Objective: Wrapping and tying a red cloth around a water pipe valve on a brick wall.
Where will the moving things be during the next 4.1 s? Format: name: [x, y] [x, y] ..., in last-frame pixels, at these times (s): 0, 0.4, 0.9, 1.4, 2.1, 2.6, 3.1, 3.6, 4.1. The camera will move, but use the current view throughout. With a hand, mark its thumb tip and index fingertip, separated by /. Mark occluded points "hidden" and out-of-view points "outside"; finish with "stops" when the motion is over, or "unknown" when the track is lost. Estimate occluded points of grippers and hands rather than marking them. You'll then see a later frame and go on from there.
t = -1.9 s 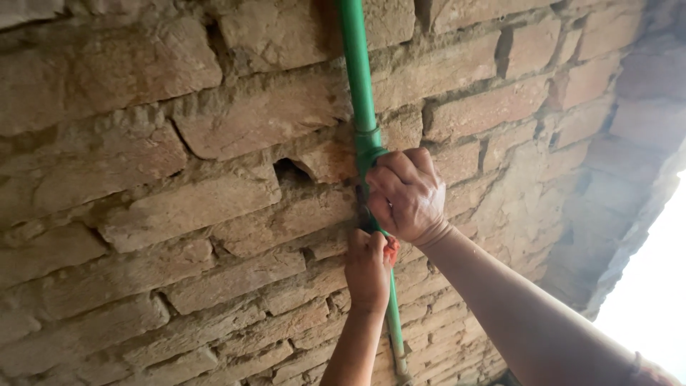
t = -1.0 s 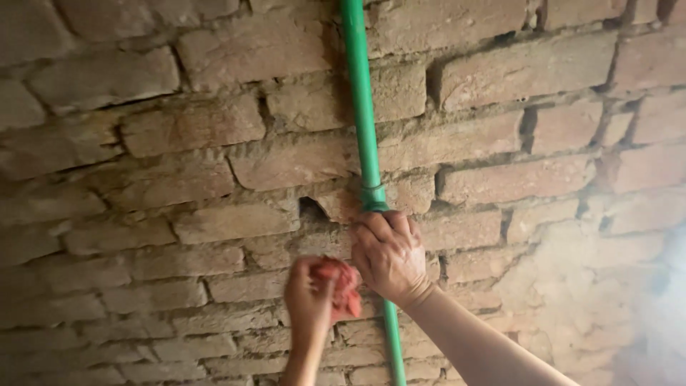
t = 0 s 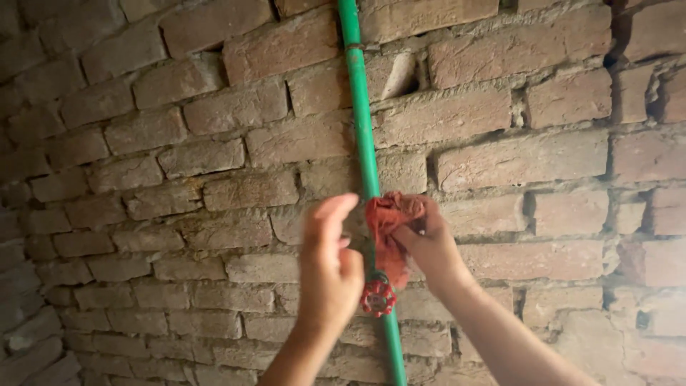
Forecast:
red cloth: [390, 231] [355, 195] [359, 157] [355, 138] [340, 79] [331, 49] [337, 90] [345, 138] [351, 184]
left hand: [344, 245]/[350, 199] [362, 201]/[348, 184] [372, 162]/[349, 152] [379, 154]/[373, 140] [363, 95]/[354, 62] [358, 58]/[336, 19] [360, 105]/[345, 68] [366, 154]/[360, 123] [370, 201]/[366, 171]
right hand: [394, 226]/[402, 200] [391, 189]/[404, 143] [421, 166]/[423, 117] [420, 160]/[421, 118] [417, 160]/[416, 120] [418, 162]/[418, 123] [417, 168]/[416, 130] [416, 182]/[415, 145] [414, 187]/[413, 152]

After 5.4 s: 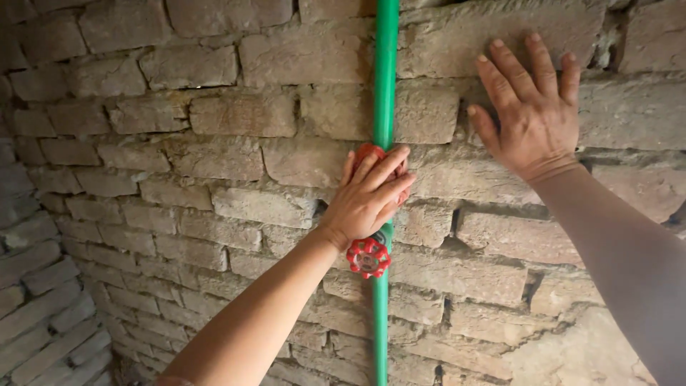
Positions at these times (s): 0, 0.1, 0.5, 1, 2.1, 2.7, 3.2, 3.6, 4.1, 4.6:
red cloth: [381, 172] [382, 167] [388, 127] [387, 40] outside outside [392, 0] [390, 49] [396, 91] [397, 129]
left hand: [398, 202]/[413, 177] [402, 197]/[417, 170] [404, 153]/[412, 112] [407, 64]/[404, 7] outside outside [415, 31]/outside [413, 72]/[396, 12] [410, 118]/[405, 65] [404, 150]/[408, 107]
right hand: [472, 107]/[484, 57] [474, 106]/[486, 56] [472, 101]/[487, 54] [471, 98]/[484, 42] [479, 92]/[493, 34] [482, 95]/[497, 37] [481, 104]/[496, 47] [479, 110]/[493, 57] [481, 115]/[498, 64] [478, 122]/[494, 73]

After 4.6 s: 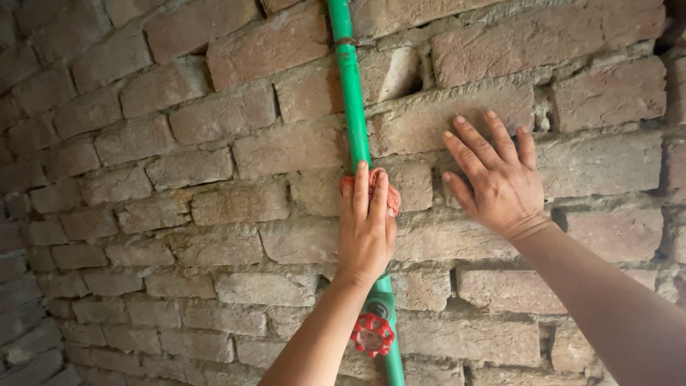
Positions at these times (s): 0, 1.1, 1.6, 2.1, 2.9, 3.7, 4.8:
red cloth: [375, 193] [374, 264] hidden hidden hidden hidden [363, 310]
left hand: [386, 211]/[380, 172] [379, 285]/[392, 259] [389, 285]/[385, 273] [378, 299]/[371, 296] [389, 293]/[381, 291] [389, 298]/[379, 299] [364, 313]/[365, 308]
right hand: [446, 176]/[448, 134] [443, 192]/[442, 151] [443, 196]/[442, 158] [443, 203]/[441, 175] [449, 206]/[448, 178] [455, 208]/[452, 182] [451, 209]/[447, 188]

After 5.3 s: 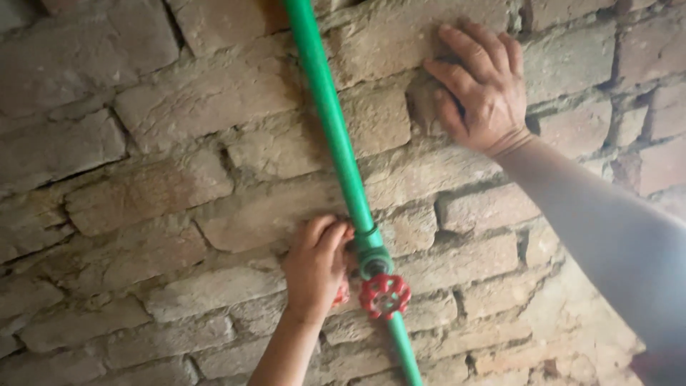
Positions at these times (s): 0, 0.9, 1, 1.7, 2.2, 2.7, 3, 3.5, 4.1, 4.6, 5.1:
red cloth: [343, 281] [450, 272] [468, 285] outside [391, 368] [411, 374] [402, 368] [409, 356] [402, 371] [418, 366] [403, 368]
left hand: [345, 235]/[345, 225] [441, 255]/[448, 236] [450, 269]/[464, 252] [387, 280]/[405, 252] [399, 268]/[406, 239] [402, 268]/[409, 234] [405, 264]/[413, 232] [404, 262]/[413, 228] [410, 267]/[410, 238] [401, 266]/[410, 233] [397, 266]/[408, 233]
right hand: [438, 96]/[433, 68] [476, 271]/[478, 228] [495, 275]/[492, 237] [432, 311]/[432, 292] [385, 290]/[386, 274] [399, 285]/[398, 273] [392, 286]/[388, 273] [392, 267]/[395, 261] [396, 287]/[397, 275] [397, 276]/[400, 266] [401, 292]/[400, 277]

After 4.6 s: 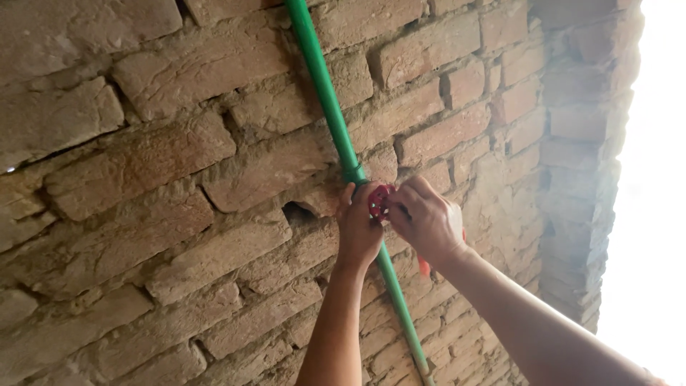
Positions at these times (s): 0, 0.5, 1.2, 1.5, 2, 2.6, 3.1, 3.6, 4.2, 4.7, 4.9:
red cloth: [426, 264] [414, 273] [417, 259] [419, 265] [417, 272] [419, 266] [414, 260] [418, 265] [426, 273] [441, 253] [452, 255]
left hand: [377, 215]/[381, 185] [374, 216]/[381, 184] [378, 213]/[381, 182] [374, 214]/[381, 181] [381, 212]/[382, 183] [381, 212]/[384, 183] [388, 202]/[386, 185] [389, 206]/[388, 182] [377, 210]/[383, 180] [390, 223]/[387, 176] [385, 189]/[392, 178]
right hand: [392, 209]/[393, 200] [396, 221]/[392, 210] [396, 205]/[396, 199] [400, 211]/[397, 203] [393, 215]/[391, 205] [398, 205]/[397, 193] [378, 191]/[380, 187] [382, 192]/[385, 189] [396, 204]/[397, 203] [419, 195]/[415, 188] [427, 198]/[420, 180]

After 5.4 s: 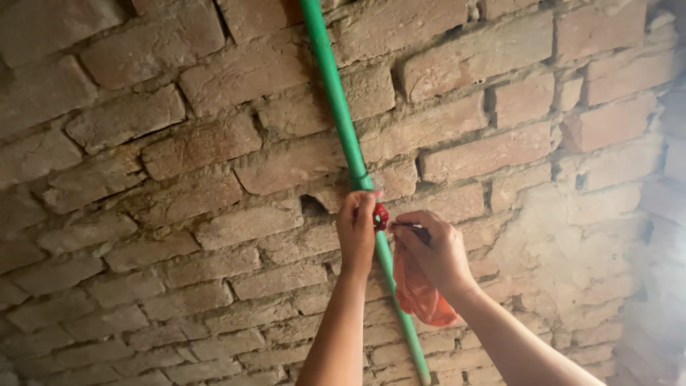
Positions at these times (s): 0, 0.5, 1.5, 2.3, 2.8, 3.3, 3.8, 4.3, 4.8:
red cloth: [418, 287] [418, 275] [419, 282] [423, 285] [394, 299] [399, 282] [403, 286] [396, 295] [380, 303]
left hand: [371, 196]/[379, 198] [371, 202]/[380, 205] [370, 203]/[380, 209] [370, 208]/[379, 212] [365, 208]/[371, 213] [366, 211]/[373, 215] [366, 212]/[374, 215] [362, 212]/[377, 213] [356, 217]/[374, 217]
right hand: [401, 231]/[401, 221] [405, 215]/[400, 207] [399, 224]/[393, 223] [396, 229]/[391, 229] [391, 260]/[389, 249] [396, 244]/[398, 239] [397, 241]/[396, 238] [393, 243]/[394, 241] [386, 250]/[389, 249]

